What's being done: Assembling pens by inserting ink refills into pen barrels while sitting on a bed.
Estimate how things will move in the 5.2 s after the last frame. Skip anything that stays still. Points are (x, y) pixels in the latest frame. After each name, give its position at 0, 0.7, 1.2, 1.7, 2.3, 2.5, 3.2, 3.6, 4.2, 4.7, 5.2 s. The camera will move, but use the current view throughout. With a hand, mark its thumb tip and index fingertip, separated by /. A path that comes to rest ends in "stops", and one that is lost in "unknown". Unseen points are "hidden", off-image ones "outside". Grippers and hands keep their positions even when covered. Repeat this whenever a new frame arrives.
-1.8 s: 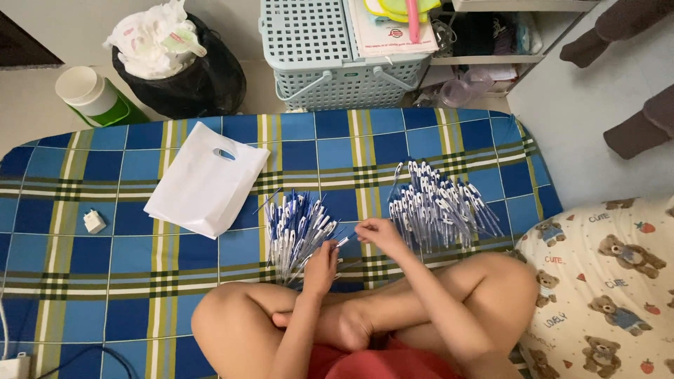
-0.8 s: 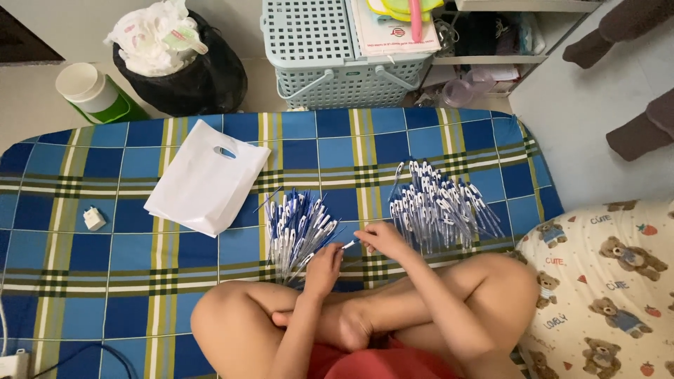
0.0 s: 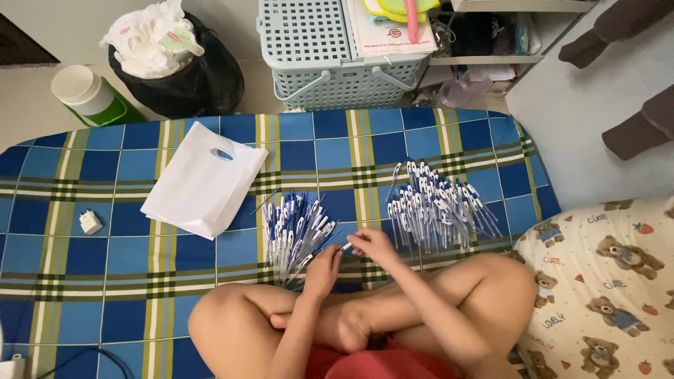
clear pen with white and blue clip: (342, 249) (423, 211) hidden hidden hidden hidden hidden hidden hidden hidden hidden
clear pen with white and blue clip: hidden hidden (308, 242) (293, 239) (298, 238) (299, 238) (306, 241) (312, 240) (310, 240) (311, 241) (320, 244)
thin blue ink refill: hidden hidden (335, 245) (342, 247) (339, 235) (335, 236) (339, 224) (337, 224) (322, 232) (324, 231) (336, 235)
left hand: (341, 250)/(344, 246) (318, 243)/(318, 236) (324, 247)/(320, 245) (292, 236)/(291, 231) (297, 237)/(297, 232) (299, 237)/(299, 232) (308, 240)/(310, 234) (313, 241)/(315, 237) (309, 240)/(309, 235) (312, 240)/(312, 237) (321, 244)/(322, 239)
right hand: (348, 237)/(350, 242) (413, 204)/(424, 199) (343, 240)/(342, 238) (349, 241)/(349, 242) (349, 233)/(348, 231) (347, 233)/(346, 232) (355, 220)/(354, 219) (354, 219)/(354, 221) (336, 227)/(327, 228) (332, 229)/(332, 226) (346, 231)/(345, 232)

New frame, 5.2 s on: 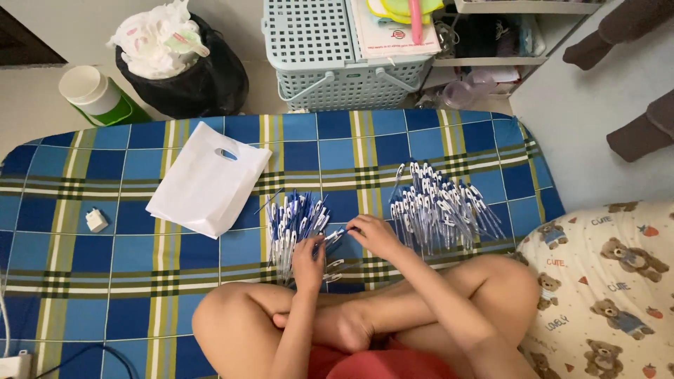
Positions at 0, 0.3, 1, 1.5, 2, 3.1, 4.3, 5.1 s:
clear pen with white and blue clip: (322, 242) (324, 242) (326, 242) (331, 243) (332, 244) (336, 247) hidden hidden
left hand: (323, 242)/(325, 237) (323, 242)/(325, 236) (324, 242)/(326, 237) (331, 245)/(334, 240) (331, 246)/(334, 241) (336, 248)/(337, 243) (315, 248)/(309, 239) (302, 244)/(301, 238)
right hand: (349, 229)/(348, 230) (351, 229)/(350, 229) (346, 228)/(346, 231) (346, 234)/(346, 232) (347, 233)/(352, 243) (347, 236)/(352, 245) (325, 204)/(329, 203) (320, 242)/(310, 230)

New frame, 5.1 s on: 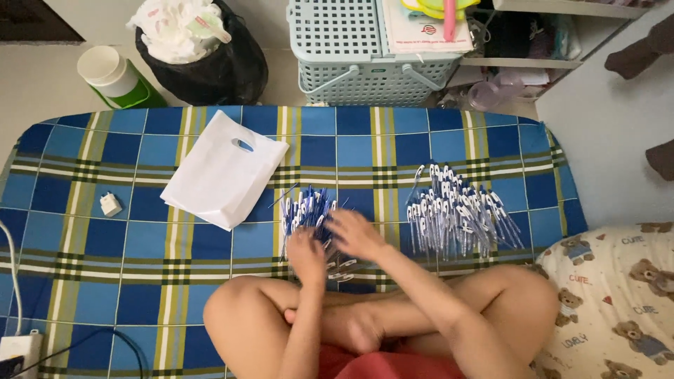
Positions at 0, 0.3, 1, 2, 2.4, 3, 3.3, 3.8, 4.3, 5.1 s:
clear pen with white and blue clip: hidden hidden hidden hidden (308, 224) (326, 235) stops
thin blue ink refill: hidden hidden hidden (336, 215) (353, 217) (360, 215) (360, 213) (358, 211) (350, 213) (339, 217)
left hand: (315, 239)/(314, 232) (304, 234)/(279, 231) (318, 231)/(295, 219) (312, 225)/(295, 210) (313, 218)/(309, 211) (325, 234)/(330, 225) stops
right hand: (334, 238)/(324, 225) (341, 273)/(331, 268) (345, 222)/(342, 220) (339, 202)/(344, 208) (361, 205)/(363, 211) (375, 204)/(375, 211) (377, 201)/(375, 207) (375, 199)/(374, 205) (362, 200)/(362, 206) (343, 213)/(342, 212)

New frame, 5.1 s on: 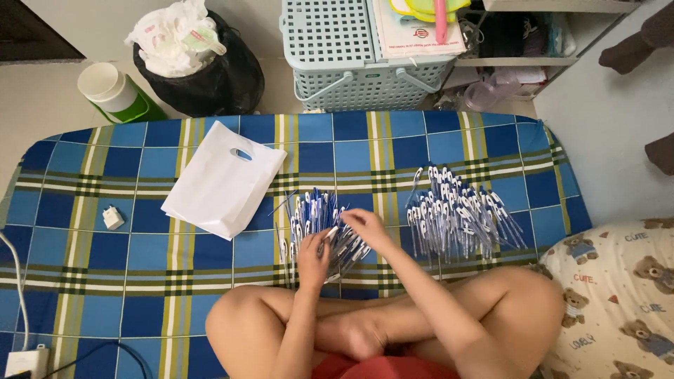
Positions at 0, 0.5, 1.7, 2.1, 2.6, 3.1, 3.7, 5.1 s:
clear pen with white and blue clip: (326, 239) (326, 240) (340, 245) (342, 246) (344, 247) (359, 238) (414, 226) hidden
thin blue ink refill: (338, 222) (348, 220) (356, 234) hidden hidden hidden hidden hidden
left hand: (326, 239)/(330, 230) (328, 239)/(329, 230) (340, 244)/(344, 237) (342, 243)/(346, 238) (344, 245)/(348, 240) (361, 258)/(359, 236) (333, 241)/(326, 239) (289, 237)/(287, 235)
right hand: (342, 218)/(342, 217) (358, 213)/(359, 213) (363, 233)/(359, 230) (362, 235)/(360, 233) (356, 238)/(356, 246) (360, 234)/(362, 231) (403, 208)/(408, 206) (331, 215)/(336, 214)

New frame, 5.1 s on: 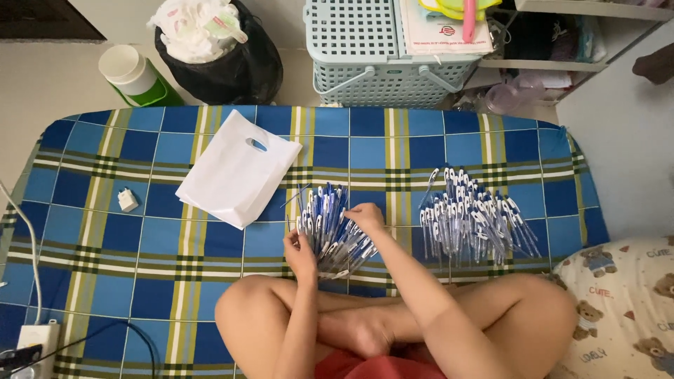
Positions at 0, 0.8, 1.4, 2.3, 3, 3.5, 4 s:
clear pen with white and blue clip: (299, 236) (311, 236) (322, 234) (339, 240) (338, 237) stops
thin blue ink refill: (340, 223) (344, 213) (368, 215) (366, 214) (363, 214) (362, 213) (350, 215)
left hand: (299, 232)/(297, 230) (311, 236)/(309, 231) (328, 231)/(327, 228) (343, 237)/(344, 231) stops
right hand: (342, 211)/(347, 211) (344, 199)/(350, 203) (380, 199)/(379, 204) (382, 196)/(380, 200) (377, 194)/(377, 197) (376, 195)/(373, 197) (357, 203)/(354, 202)

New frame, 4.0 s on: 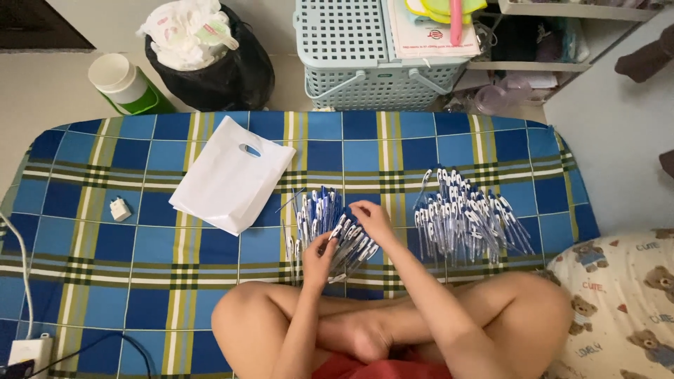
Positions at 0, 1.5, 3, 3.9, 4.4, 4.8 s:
clear pen with white and blue clip: (331, 239) (341, 241) (348, 247) hidden hidden hidden
thin blue ink refill: (344, 218) (359, 226) hidden hidden hidden hidden
left hand: (335, 237)/(335, 231) (338, 241)/(343, 232) (351, 249)/(357, 243) (355, 247)/(358, 241) (354, 253)/(358, 247) (327, 240)/(330, 235)
right hand: (351, 206)/(348, 205) (368, 227)/(362, 226) (354, 241)/(358, 243) (385, 198)/(387, 194) (327, 199)/(333, 198) (344, 195)/(345, 195)

